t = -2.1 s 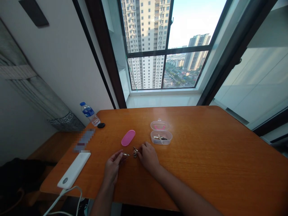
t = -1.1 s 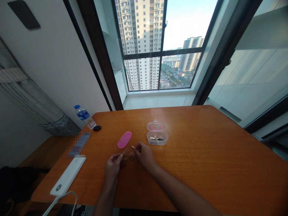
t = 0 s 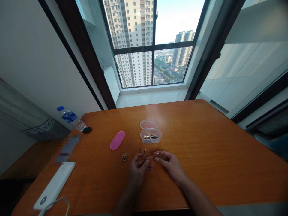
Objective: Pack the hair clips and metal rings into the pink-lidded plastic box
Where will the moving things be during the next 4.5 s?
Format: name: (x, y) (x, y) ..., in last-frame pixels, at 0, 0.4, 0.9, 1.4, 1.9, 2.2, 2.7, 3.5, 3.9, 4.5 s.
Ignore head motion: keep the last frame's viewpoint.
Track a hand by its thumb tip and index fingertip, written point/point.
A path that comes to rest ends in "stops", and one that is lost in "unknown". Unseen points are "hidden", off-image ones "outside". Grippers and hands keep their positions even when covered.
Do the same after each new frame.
gold bow hair clip: (144, 154) (145, 152) (145, 153) (146, 153) (146, 154) (146, 153) (143, 156) (145, 157) (147, 156) (149, 160)
gold bow hair clip: (159, 154) (157, 152) (156, 154) (155, 153) (156, 152) (156, 151) (156, 153) (156, 153) (156, 156) (151, 158)
left hand: (149, 159)/(145, 157) (149, 160)/(148, 157) (149, 160)/(148, 157) (150, 160)/(148, 157) (149, 160)/(148, 157) (147, 159)/(147, 157) (146, 162)/(142, 155) (153, 165)/(146, 164) (154, 165)/(148, 165) (154, 170)/(150, 162)

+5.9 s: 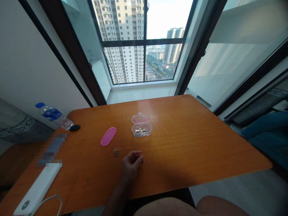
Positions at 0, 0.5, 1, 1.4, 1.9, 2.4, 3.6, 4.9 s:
pink oval tray: (108, 136) (108, 136) (108, 136) (108, 136) (111, 135) (138, 124) (144, 127) (138, 130)
left hand: (144, 156)/(142, 154) (144, 156)/(142, 154) (142, 155)/(142, 154) (134, 150)/(135, 150) (112, 137)/(107, 131) (136, 129)/(137, 120) (143, 131)/(145, 126) (131, 138)/(138, 131)

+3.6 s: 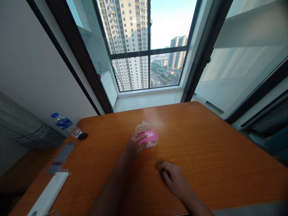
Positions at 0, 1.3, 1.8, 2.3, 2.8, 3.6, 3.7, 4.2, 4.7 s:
pink oval tray: (148, 138) (141, 141) stops
clear plastic box with hinged lid: (148, 140) (141, 142) stops
left hand: (146, 142)/(148, 136) (135, 148)/(142, 141) (118, 157)/(120, 151) (121, 164)/(122, 161) (119, 165)/(120, 161) (113, 164)/(114, 161) (115, 162)/(116, 162) (117, 159)/(116, 162) (120, 160)/(119, 161)
right hand: (165, 171)/(159, 174) (152, 152)/(145, 139) (153, 150)/(150, 137) (155, 153)/(151, 144) (151, 163)/(146, 165) stops

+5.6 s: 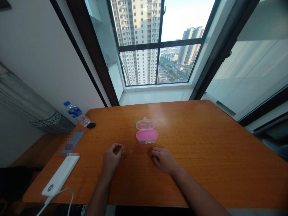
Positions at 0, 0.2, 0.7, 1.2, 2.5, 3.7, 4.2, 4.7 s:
small silver ring: (123, 146) (136, 150) (148, 153) (146, 155) (140, 150) (148, 157) (152, 133) hidden
small silver ring: hidden hidden hidden hidden (152, 151) (150, 157) (153, 132) hidden
left hand: (124, 147)/(122, 148) (136, 151)/(132, 152) (149, 156)/(146, 155) (147, 156)/(144, 155) (138, 151)/(135, 151) (146, 156)/(144, 155) (143, 154)/(142, 153) (144, 155)/(143, 154)
right hand: (155, 157)/(150, 159) (154, 158)/(148, 156) (152, 157)/(147, 154) (151, 158)/(146, 154) (153, 152)/(155, 150) (150, 160)/(149, 158) (154, 133)/(156, 133) (157, 134)/(159, 136)

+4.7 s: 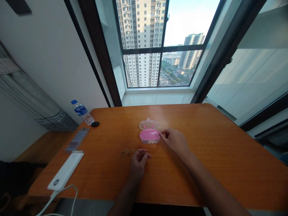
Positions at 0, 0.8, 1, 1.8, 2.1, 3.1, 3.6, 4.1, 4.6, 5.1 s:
small metal ring: hidden (126, 150) (126, 150) (126, 150) (127, 150) (142, 154) (155, 163) (155, 164) (154, 163) (153, 161)
left hand: (148, 154)/(146, 153) (121, 149)/(120, 151) (119, 151)/(119, 154) (118, 154)/(119, 153) (124, 152)/(126, 151) (141, 154)/(141, 155) (154, 164)/(154, 166) (155, 165)/(153, 164) (155, 164)/(154, 164) (153, 162)/(152, 162)
right hand: (160, 134)/(163, 135) (170, 157)/(169, 160) (171, 157)/(170, 160) (171, 158)/(170, 161) (170, 157)/(170, 161) (167, 161)/(164, 160) (157, 164)/(154, 165) (157, 166)/(153, 163) (157, 167)/(153, 163) (159, 163)/(156, 162)

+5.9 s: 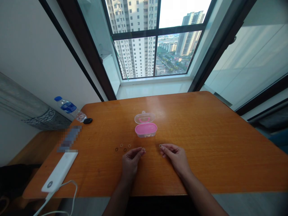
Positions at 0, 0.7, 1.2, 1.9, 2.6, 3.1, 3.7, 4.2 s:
small metal ring: (144, 149) (147, 153) (152, 158) hidden hidden hidden hidden hidden
small metal ring: (160, 146) (156, 154) (153, 158) hidden hidden hidden hidden hidden
left hand: (142, 151)/(141, 149) (147, 155)/(147, 153) (151, 160)/(153, 160) (146, 155)/(146, 153) (144, 154)/(144, 152) (123, 146)/(124, 144) (121, 144)/(120, 146) (128, 144)/(126, 146)
right hand: (162, 147)/(161, 147) (157, 154)/(156, 154) (155, 158)/(153, 159) (156, 131)/(155, 132) (150, 127)/(148, 125) (165, 153)/(161, 152) stops

